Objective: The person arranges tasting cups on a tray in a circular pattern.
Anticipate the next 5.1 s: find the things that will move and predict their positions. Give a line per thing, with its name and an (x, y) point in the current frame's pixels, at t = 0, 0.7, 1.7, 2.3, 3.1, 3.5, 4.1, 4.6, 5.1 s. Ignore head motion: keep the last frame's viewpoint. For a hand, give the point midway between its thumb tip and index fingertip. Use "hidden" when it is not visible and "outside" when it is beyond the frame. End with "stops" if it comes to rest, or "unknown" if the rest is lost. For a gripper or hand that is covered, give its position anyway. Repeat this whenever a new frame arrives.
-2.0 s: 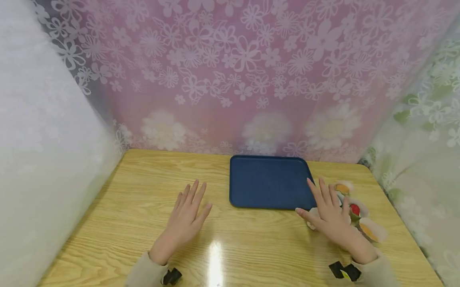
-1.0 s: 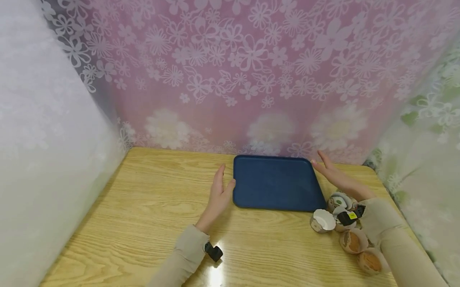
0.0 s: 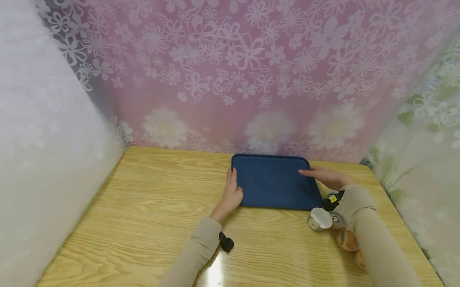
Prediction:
dark blue tray: (275, 182) (271, 182) (250, 191) (241, 198) (237, 206) (238, 213) (242, 222) stops
left hand: (242, 176) (238, 177) (216, 182) unknown
right hand: (308, 169) (304, 171) (286, 182) (280, 186) (284, 199) (285, 206) (292, 216) (291, 219) (296, 217)

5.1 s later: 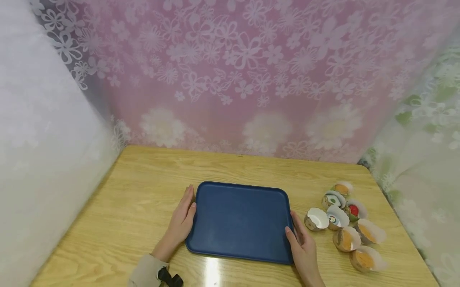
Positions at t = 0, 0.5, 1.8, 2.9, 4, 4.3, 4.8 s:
empty white scalloped paper cup: (316, 220) (316, 220) (316, 220) (313, 218) (305, 215) stops
left hand: (199, 195) (208, 200) stops
right hand: (293, 217) (295, 216) (322, 217) (317, 217) (313, 212) stops

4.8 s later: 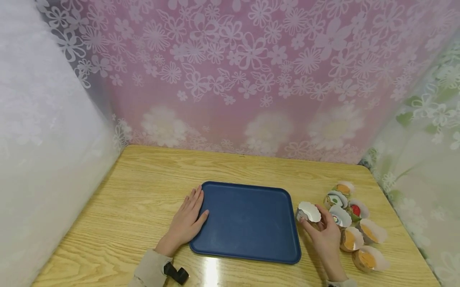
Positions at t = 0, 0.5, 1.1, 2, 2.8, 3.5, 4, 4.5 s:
empty white scalloped paper cup: (308, 214) (301, 202) (271, 189) (255, 197) stops
right hand: (313, 210) (305, 198) (274, 186) (259, 196) (258, 193) (270, 190) (298, 192) (344, 205)

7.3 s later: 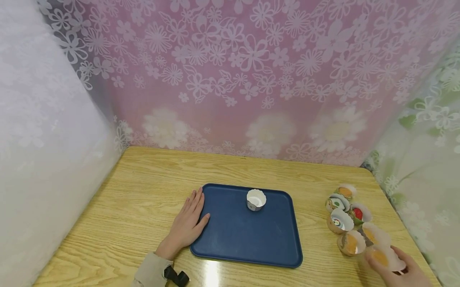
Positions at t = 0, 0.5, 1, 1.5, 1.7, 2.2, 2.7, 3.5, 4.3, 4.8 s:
paper cup with orange filling: hidden (371, 239) (340, 222) (319, 213) (310, 210) (282, 202) (253, 198) (237, 199) stops

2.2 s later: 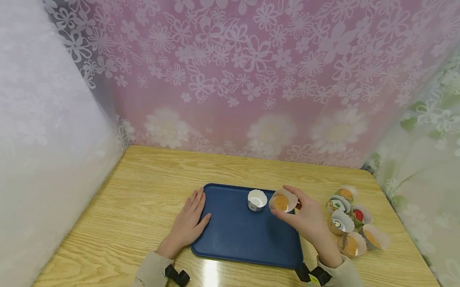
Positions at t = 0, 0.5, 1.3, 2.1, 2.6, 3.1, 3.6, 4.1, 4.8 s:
paper cup with orange filling: (283, 203) (255, 198) (238, 199) (239, 202) stops
right hand: (281, 196) (253, 195) (237, 198) (239, 202) (240, 202) (240, 200) (241, 194) (257, 186) (300, 189)

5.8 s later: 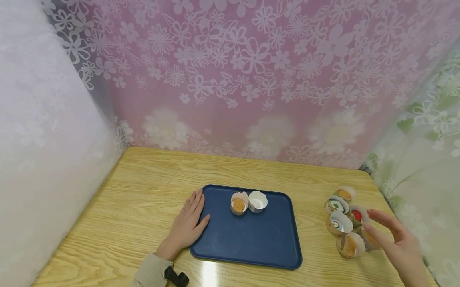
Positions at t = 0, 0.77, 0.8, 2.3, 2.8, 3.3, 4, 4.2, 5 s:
grey paper cup with orange filling: (371, 237) (374, 237) (374, 237) (387, 232) (383, 224) (363, 207) (323, 187) (312, 186) (287, 190)
right hand: (370, 216) (378, 232) (377, 233) (385, 224) (385, 216) (361, 200) (322, 181) (312, 180) (286, 185)

